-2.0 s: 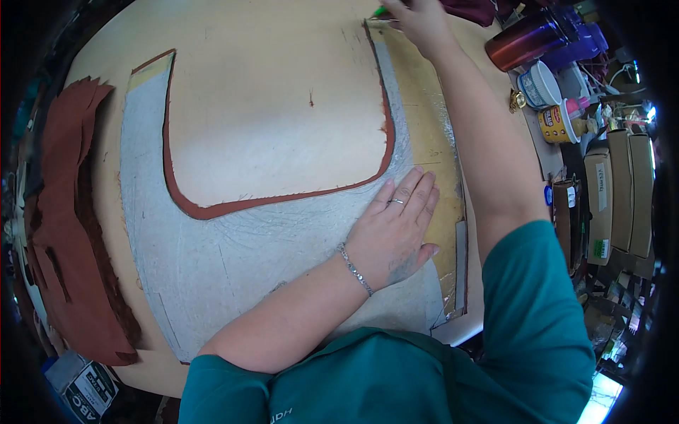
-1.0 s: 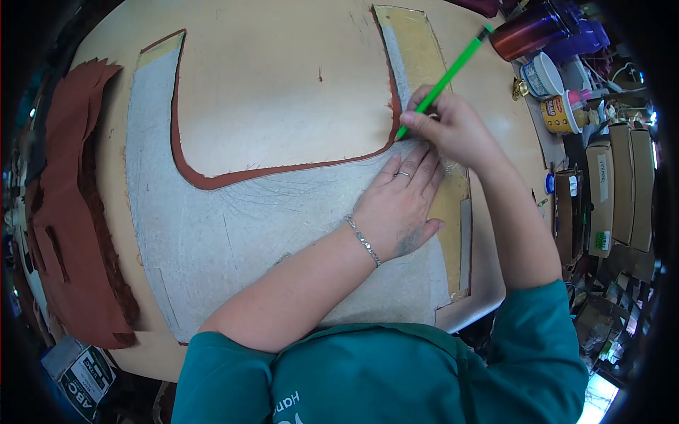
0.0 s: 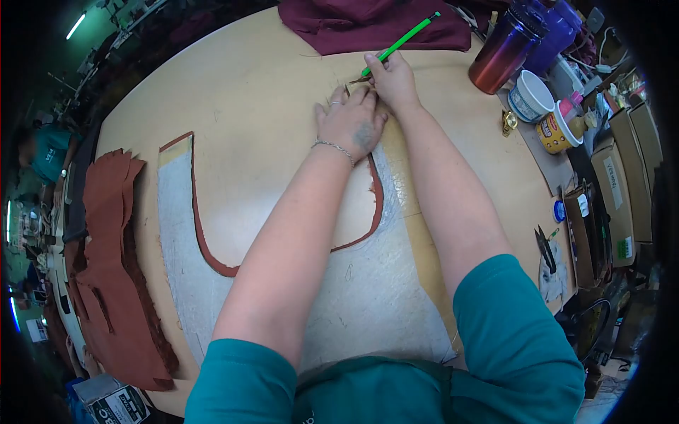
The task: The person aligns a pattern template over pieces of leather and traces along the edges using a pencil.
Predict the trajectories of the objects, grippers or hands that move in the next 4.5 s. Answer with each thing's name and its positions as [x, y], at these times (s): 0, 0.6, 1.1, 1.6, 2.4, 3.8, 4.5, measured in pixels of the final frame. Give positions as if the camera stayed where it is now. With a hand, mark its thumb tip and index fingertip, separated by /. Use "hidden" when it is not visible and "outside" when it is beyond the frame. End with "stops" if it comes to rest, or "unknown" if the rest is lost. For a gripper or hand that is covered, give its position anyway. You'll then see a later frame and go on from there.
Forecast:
green pencil: [399, 45] [381, 43] [395, 46] [438, 53] [463, 93] [502, 187] [518, 253]
left hand: [381, 114]/[371, 92] [384, 118]/[371, 91] [386, 120]/[371, 92] [402, 130]/[388, 91] [404, 149]/[388, 91] [444, 286]/[448, 235] [446, 284]/[449, 234]
right hand: [364, 56]/[372, 59] [358, 58]/[371, 57] [378, 54]/[390, 53] [408, 58]/[413, 63] [423, 102]/[428, 102] [469, 209]/[474, 205] [479, 268]/[483, 265]

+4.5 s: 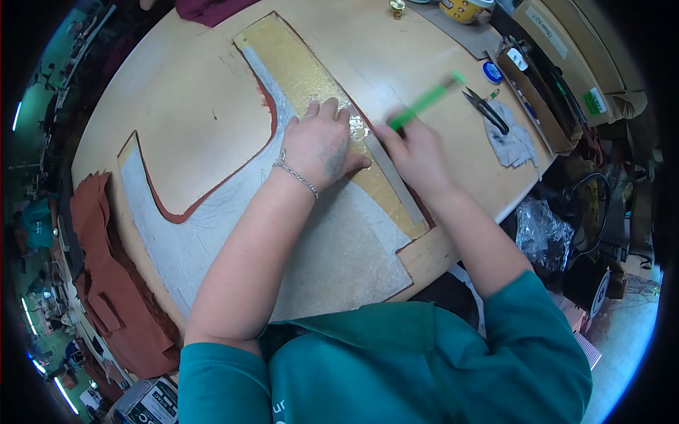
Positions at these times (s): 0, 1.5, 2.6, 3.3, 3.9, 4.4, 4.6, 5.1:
green pencil: [422, 104] [456, 165] [386, 151] [352, 224] [459, 128] [419, 115] stops
grey U-shaped pattern template: [302, 233] [302, 233] [275, 231] [259, 253] [333, 207] [336, 203] [338, 201] [334, 193]
rust-brown U-shaped leather piece: [223, 184] [223, 184] [223, 184] [223, 184] [191, 284] [196, 282] [196, 277] [196, 285]
left hand: [360, 161]/[343, 112] [406, 232]/[394, 187] [172, 288]/[161, 298] [168, 317]/[169, 307] [204, 311]/[176, 311] [195, 309]/[169, 320] [194, 307]/[180, 311] [160, 343]/[148, 330]
right hand: [378, 129]/[389, 128] [413, 188]/[421, 184] [409, 181]/[405, 172] [383, 246]/[390, 206] [472, 157]/[475, 136] [434, 138]/[447, 133] stops

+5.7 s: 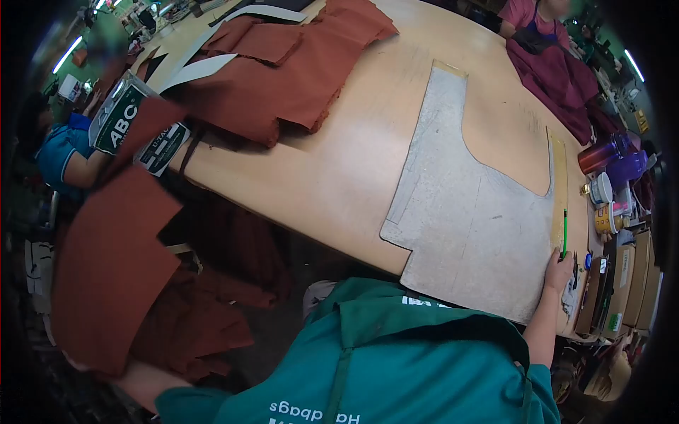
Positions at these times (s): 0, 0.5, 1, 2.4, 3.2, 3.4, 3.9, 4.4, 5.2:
green pencil: [564, 233] [564, 233] [565, 235] [294, 42] [341, 53] [462, 74] [574, 266] [567, 260] [632, 183]
grey U-shaped pattern template: [477, 228] [481, 232] [475, 226] [485, 216] stops
rust-brown U-shaped leather piece: [115, 265] [251, 269] stops
rust-brown U-shaped leather piece: [292, 79] [292, 79] [292, 79] [291, 74] [296, 92] [322, 106] [479, 211] [476, 193] [518, 123]
left hand: [91, 341]/[88, 340] [117, 356]/[115, 363] [295, 136]/[297, 119] [287, 95]/[278, 93] [214, 80]/[209, 82] [212, 81]/[206, 82] [219, 65]/[212, 66] [385, 153]/[375, 141] [423, 3]/[433, 11]
right hand: [558, 248]/[563, 254] [559, 249]/[564, 254] [559, 249]/[563, 257] [292, 67]/[307, 73] [321, 84]/[331, 91] [423, 105]/[421, 102] [558, 278]/[556, 275] [551, 274]/[554, 268] [619, 179]/[613, 172]

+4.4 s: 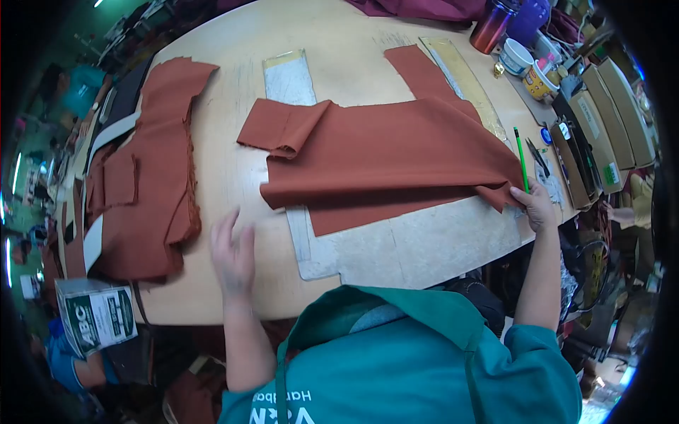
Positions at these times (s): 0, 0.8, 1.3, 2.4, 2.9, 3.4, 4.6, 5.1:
green pencil: [522, 161] [550, 39] [542, 67] [495, 189] [463, 201] [508, 170] [549, 116] hidden
grey U-shaped pattern template: [408, 233] [408, 233] [408, 233] [408, 233] [408, 233] [500, 232] [527, 216] [565, 126]
rust-brown U-shaped leather piece: [387, 154] [376, 68] [354, 89] [374, 178] [374, 178] [374, 178] [374, 178] [387, 169]
left hand: [248, 225]/[239, 214] [171, 57]/[188, 50] [178, 113]/[192, 104] [261, 268]/[221, 247] [336, 227]/[309, 193] unknown
right hand: [512, 188]/[512, 177] [530, 45]/[517, 41] [518, 85]/[519, 90] [495, 221]/[501, 193] [492, 206]/[485, 193] [507, 191]/[509, 192] [536, 147]/[531, 125] [645, 162]/[644, 147]

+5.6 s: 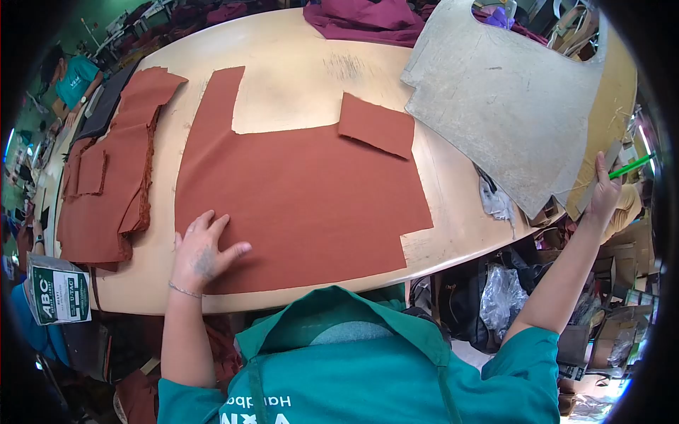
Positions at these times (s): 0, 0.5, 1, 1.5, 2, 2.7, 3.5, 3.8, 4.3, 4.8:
green pencil: [631, 166] [638, 213] [639, 239] hidden hidden hidden hidden hidden [413, 153] [397, 155]
grey U-shaped pattern template: [515, 111] [525, 126] [524, 154] [534, 181] [536, 190] [528, 201] [520, 217] [420, 200] [288, 197] [293, 194]
rust-brown U-shaped leather piece: [302, 201] [329, 195] [330, 186] [306, 191] [292, 199] [265, 129] stops
left hand: [248, 248]/[222, 217] [369, 119]/[366, 105] [344, 58]/[321, 59] [369, 118]/[357, 92] [238, 134]/[208, 121] [322, 177]/[310, 133] [375, 104]/[395, 120] [286, 154]/[293, 125] [173, 186]/[166, 169] [197, 180]/[177, 162]
right hand: [601, 154]/[606, 144] [619, 197]/[624, 187] [623, 228]/[625, 222] [636, 262]/[635, 256] [639, 291]/[639, 284] [635, 315]/[636, 307] [619, 322]/[621, 317] [602, 269]/[606, 257] [407, 178]/[418, 168] [399, 173]/[414, 165]

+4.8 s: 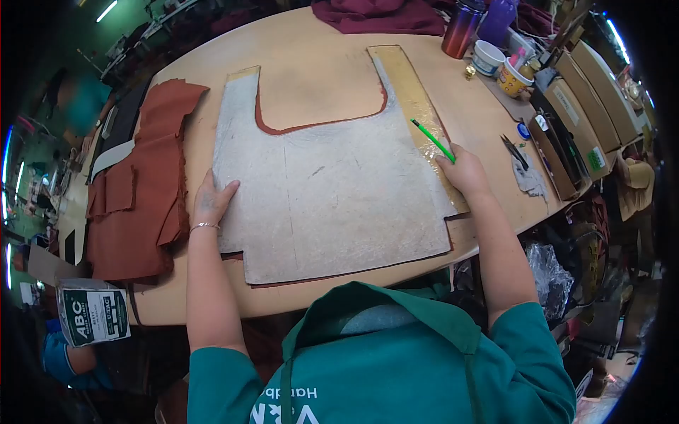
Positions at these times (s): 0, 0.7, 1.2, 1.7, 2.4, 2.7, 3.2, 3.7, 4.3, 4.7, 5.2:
grey U-shaped pattern template: [334, 189] [335, 193] [341, 194] [321, 195] [319, 193] [317, 194] [326, 192] [334, 191] [338, 193] [333, 191] [320, 197]
left hand: [237, 184]/[213, 168] [247, 184]/[221, 167] [246, 188]/[211, 171] [248, 198]/[214, 175] [245, 198]/[213, 172] [245, 200]/[214, 174] [244, 200]/[213, 171] [243, 201]/[213, 171] [246, 201]/[215, 170] [237, 202]/[213, 176] [224, 238]/[216, 218]

